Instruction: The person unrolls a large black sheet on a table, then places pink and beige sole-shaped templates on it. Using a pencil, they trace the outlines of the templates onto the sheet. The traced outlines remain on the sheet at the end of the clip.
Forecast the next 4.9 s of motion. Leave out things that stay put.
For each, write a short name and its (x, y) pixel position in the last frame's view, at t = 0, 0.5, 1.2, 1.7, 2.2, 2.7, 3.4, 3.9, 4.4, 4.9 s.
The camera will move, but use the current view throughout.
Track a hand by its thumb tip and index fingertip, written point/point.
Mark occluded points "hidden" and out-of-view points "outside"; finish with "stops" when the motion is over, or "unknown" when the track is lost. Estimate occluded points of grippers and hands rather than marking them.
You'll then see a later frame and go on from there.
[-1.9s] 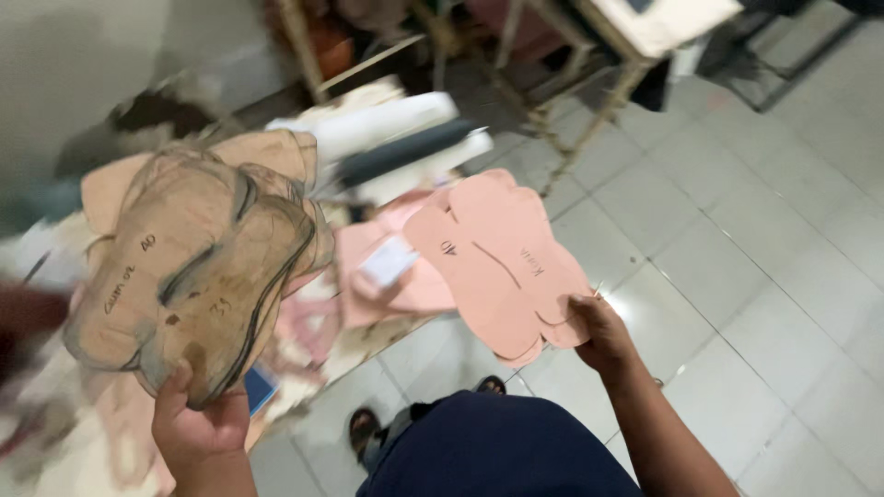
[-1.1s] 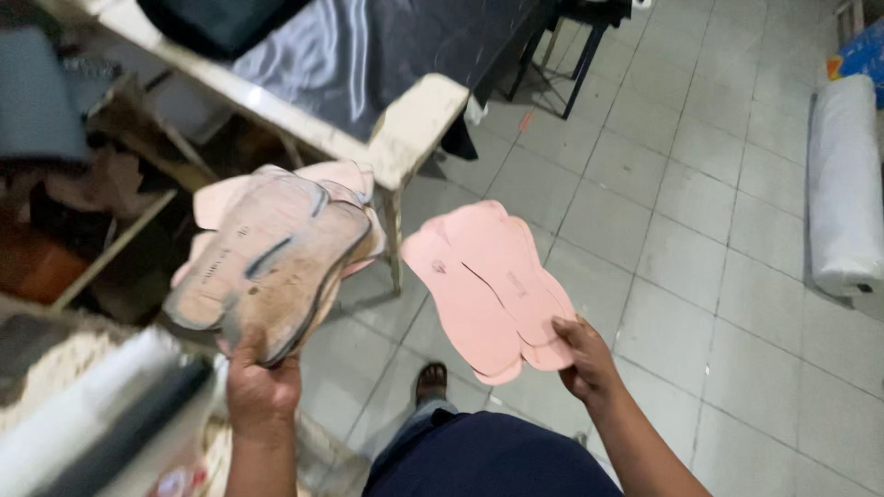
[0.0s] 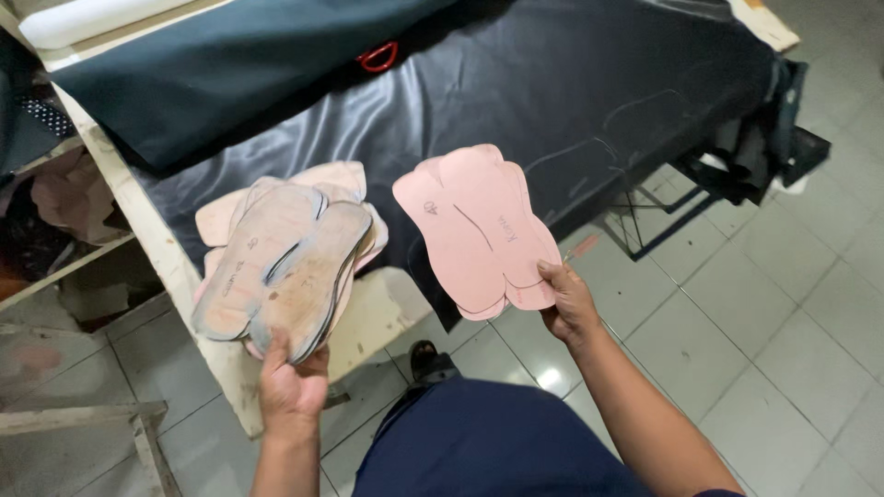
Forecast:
stack of pink sole templates: (479, 231) (462, 181) (447, 144) stops
stack of beige sole templates: (290, 257) (327, 230) (337, 225) (336, 224) (341, 221) (340, 222) (337, 223) (328, 231) (330, 230) (335, 228)
beige sole template marked 40: (283, 269) (329, 243) (347, 239) (347, 237) (350, 233) (350, 234) (349, 239) (340, 247) (342, 247) (346, 241)
yellow pencil: (565, 306) (549, 177) hidden hidden hidden hidden hidden hidden hidden hidden
left hand: (279, 327)/(278, 310) (352, 293)/(347, 285) (387, 290)/(396, 279) (389, 289)/(398, 280) (390, 285)/(398, 274) (392, 287)/(399, 277) (390, 291)/(398, 282) (382, 304)/(386, 291) stops
right hand: (544, 267)/(533, 260) (523, 189)/(519, 187) (510, 162)/(510, 170) (511, 164)/(510, 170) (511, 162)/(510, 170) (510, 162)/(512, 171) stops

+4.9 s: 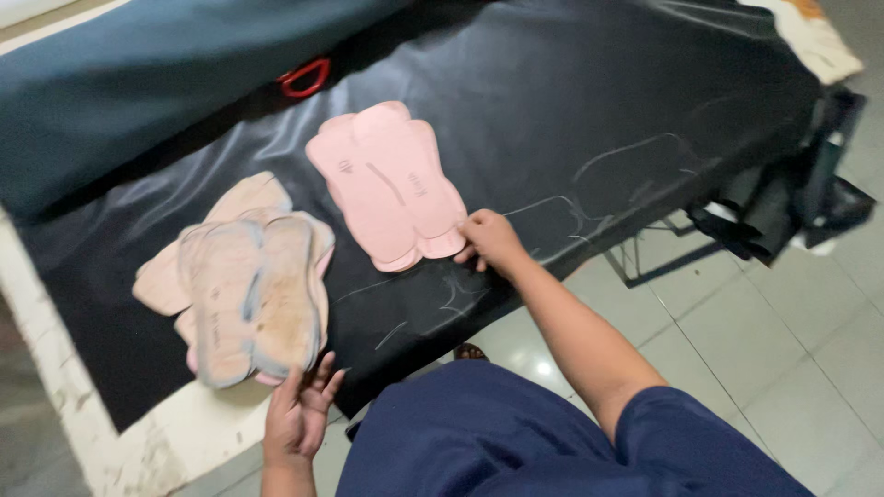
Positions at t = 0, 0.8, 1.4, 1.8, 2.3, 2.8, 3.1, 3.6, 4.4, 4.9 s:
stack of pink sole templates: (388, 186) (391, 183) (391, 183) (390, 182) (389, 183) (390, 182) (392, 181) (397, 177) stops
stack of beige sole templates: (243, 283) (247, 278) (247, 279) (245, 279) (244, 281) (246, 282) (248, 281) (248, 278) (205, 316) (205, 314)
beige sole template marked 40: (256, 297) (257, 293) (257, 294) (257, 295) (255, 296) (256, 296) (257, 296) (252, 292) (204, 334) (204, 334)
left hand: (295, 367)/(308, 350) (297, 358)/(315, 342) (296, 358)/(315, 342) (291, 360)/(310, 342) (280, 365)/(302, 343) (290, 362)/(308, 344) (293, 359)/(312, 342) (260, 350)/(275, 332) (196, 398)/(190, 376) (197, 399)/(189, 376)
right hand: (456, 222)/(460, 230) (454, 217)/(462, 225) (455, 217)/(464, 224) (453, 218)/(462, 224) (454, 218)/(462, 224) (453, 217)/(462, 224) (454, 216)/(462, 223) (458, 213)/(467, 219) (466, 208)/(473, 214) (466, 208)/(474, 214)

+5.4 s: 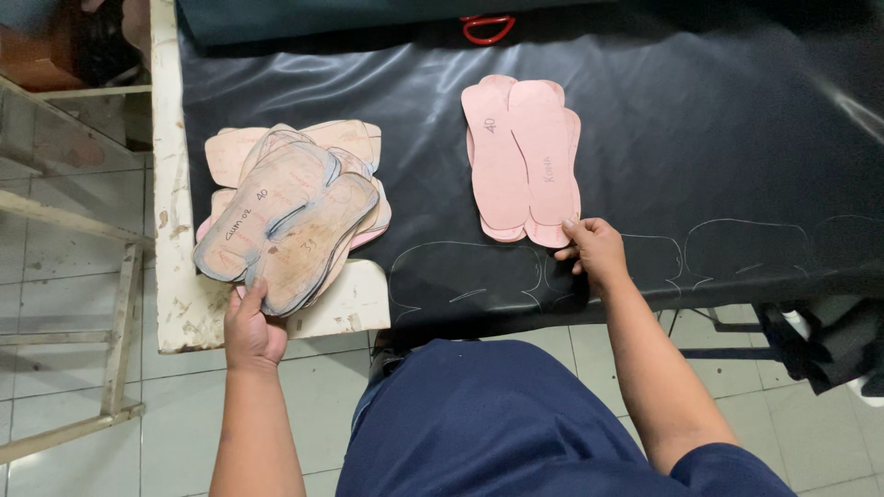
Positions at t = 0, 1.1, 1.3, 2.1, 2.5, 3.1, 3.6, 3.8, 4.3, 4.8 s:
stack of pink sole templates: (522, 160) (524, 157) (525, 156) (525, 158) (527, 155) (520, 150) (624, 146) stops
stack of beige sole templates: (294, 208) (293, 207) (293, 207) (295, 210) (296, 203) (367, 175) (469, 143) (498, 134) stops
beige sole template marked 40: (287, 225) (287, 226) (287, 225) (288, 227) (289, 222) (384, 185) (489, 159) (523, 140) stops
yellow pencil: hidden hidden hidden hidden hidden (587, 194) (682, 231) (673, 235) (644, 249) (642, 239)
large black sheet: (550, 171) (550, 171) (550, 171) (550, 171) (550, 171) (550, 171) (550, 171) (550, 171) (550, 171) (585, 197)
left hand: (260, 279)/(254, 256) (262, 277)/(258, 259) (264, 278)/(259, 258) (261, 280)/(258, 261) (268, 277)/(263, 259) (411, 239)/(414, 232) (501, 225)/(504, 216) (522, 213)/(520, 221) (477, 332)/(501, 288) (502, 258)/(510, 247)
right hand: (566, 220)/(568, 229) (565, 215)/(568, 224) (566, 215)/(569, 223) (567, 217)/(569, 226) (568, 214)/(570, 223) (568, 193)/(563, 194) (661, 225)/(678, 214) (647, 249)/(664, 229) (619, 270)/(648, 242) (608, 326)/(620, 316)

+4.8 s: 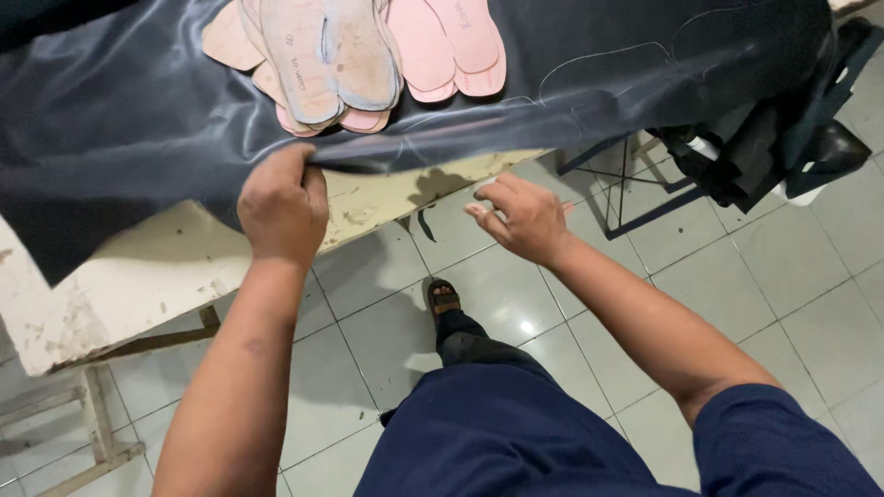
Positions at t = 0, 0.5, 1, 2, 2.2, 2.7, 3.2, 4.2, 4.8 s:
stack of beige sole templates: (311, 58) (311, 58) (311, 58) (311, 58) (311, 58) (311, 58) (311, 58) (311, 58) (304, 41)
beige sole template marked 40: (329, 52) (329, 52) (329, 52) (325, 42) (322, 36) (409, 24) (256, 119) (165, 163) (165, 163)
yellow pencil: (491, 110) (467, 93) hidden hidden hidden hidden hidden (422, 95) hidden
large black sheet: (435, 90) (437, 53) (424, 43) (392, 84) stops
left hand: (312, 168)/(314, 153) (277, 175)/(274, 164) (259, 242)/(260, 238) (236, 206)/(212, 179) (234, 207)/(210, 180) (229, 209)/(208, 184) (211, 202)/(214, 190) (234, 178)/(226, 167) (287, 103)/(302, 108)
right hand: (474, 209)/(485, 195) (457, 113)/(466, 87) (417, 116)/(426, 107) (375, 117)/(414, 77) (374, 114)/(409, 73) (467, 81)/(469, 83) (301, 192)/(299, 179) (409, 96)/(424, 107) (377, 97)/(377, 114)

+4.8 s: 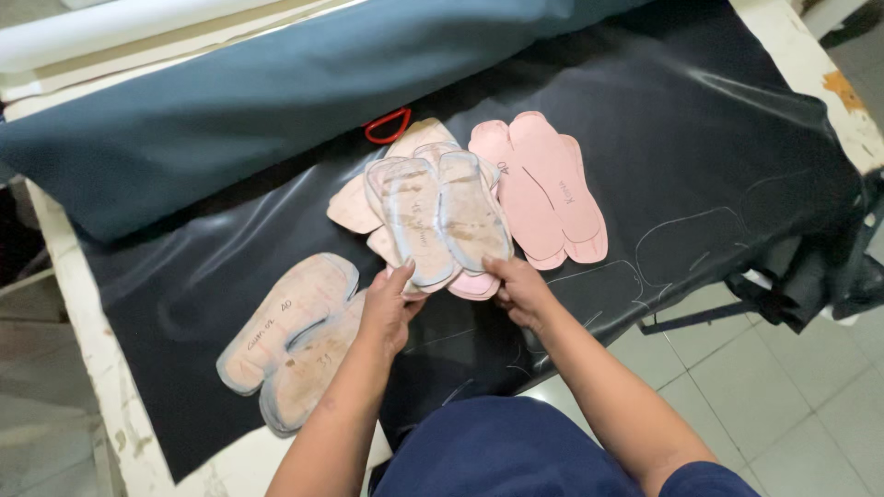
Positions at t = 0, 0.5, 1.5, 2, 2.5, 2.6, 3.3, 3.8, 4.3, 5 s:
stack of pink sole templates: (546, 189) (536, 190) (534, 194) (537, 193) (475, 61) (451, 34) hidden hidden hidden hidden
stack of beige sole templates: (425, 211) (413, 242) (220, 63) (220, 63) (220, 63) hidden hidden hidden hidden hidden
beige sole template marked 40: (296, 340) (296, 340) (296, 340) (303, 334) (296, 331) (296, 331) (307, 324) (435, 252) (439, 263) (481, 246)
beige sole template marked 39: hidden hidden hidden hidden hidden hidden hidden (310, 325) (313, 322) (293, 319)
yellow pencil: hidden hidden hidden (607, 229) (573, 88) (531, 29) (395, 273) (515, 257) (535, 271) (560, 290)
left hand: (407, 264)/(410, 261) (407, 316)/(410, 290) (242, 149)/(246, 152) (287, 369)/(240, 364) (300, 397)/(241, 390) (298, 396)/(241, 389) (307, 393)/(252, 387) (284, 416)/(254, 389) (331, 396)/(277, 366) (254, 384)/(225, 362)
right hand: (487, 256)/(486, 271) (562, 241)/(594, 226) (568, 245)/(589, 242) (576, 239)/(577, 230) (541, 102)/(524, 81) (497, 38)/(484, 28) (377, 297)/(377, 284) (487, 268)/(496, 261) (489, 285)/(503, 283) (533, 289)/(533, 289)

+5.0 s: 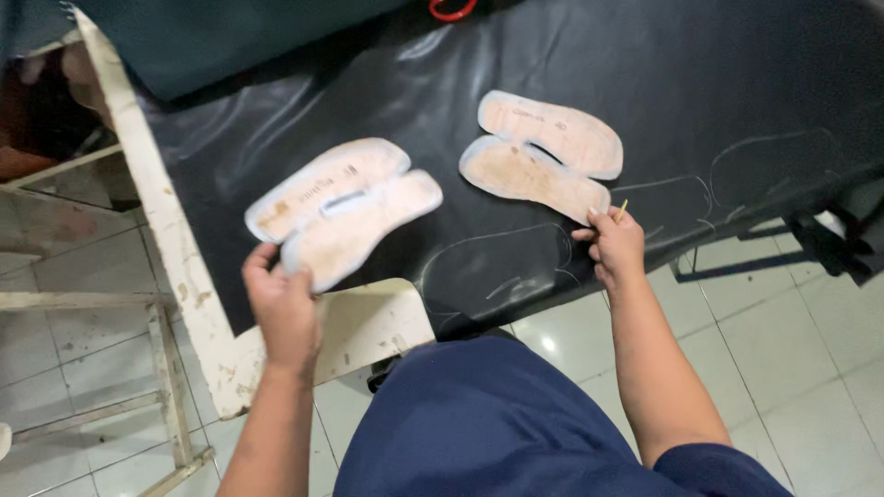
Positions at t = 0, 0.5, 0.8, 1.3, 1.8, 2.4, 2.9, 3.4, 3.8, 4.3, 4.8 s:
beige sole template marked 40: (541, 155) (542, 157) (543, 159) (471, 190) (388, 201) (517, 148) (485, 218) (419, 200) (324, 225) (288, 189) (342, 214)
beige sole template marked 39: (343, 207) (204, 3) hidden hidden hidden hidden hidden hidden hidden hidden hidden
yellow pencil: (622, 211) (627, 212) (627, 215) (565, 214) (487, 202) (653, 134) (600, 191) (523, 192) (421, 212) (383, 203) (397, 209)
left hand: (304, 265)/(275, 241) (191, 11)/outside outside (329, 293)/(314, 263) (295, 305)/(275, 281) (294, 306)/(274, 281) (291, 306)/(269, 285) (274, 299)/(260, 283) (260, 306)/(248, 286) (261, 292)/(248, 275) (321, 301)/(317, 297)
right hand: (591, 208)/(591, 208) (590, 206)/(589, 210) (594, 207)/(592, 210) (537, 220)/(545, 214) (466, 211)/(470, 199) (613, 139)/(617, 130) (575, 199)/(575, 195) (501, 211)/(501, 205) (403, 229)/(412, 225) (377, 217)/(368, 224) (404, 236)/(403, 230)

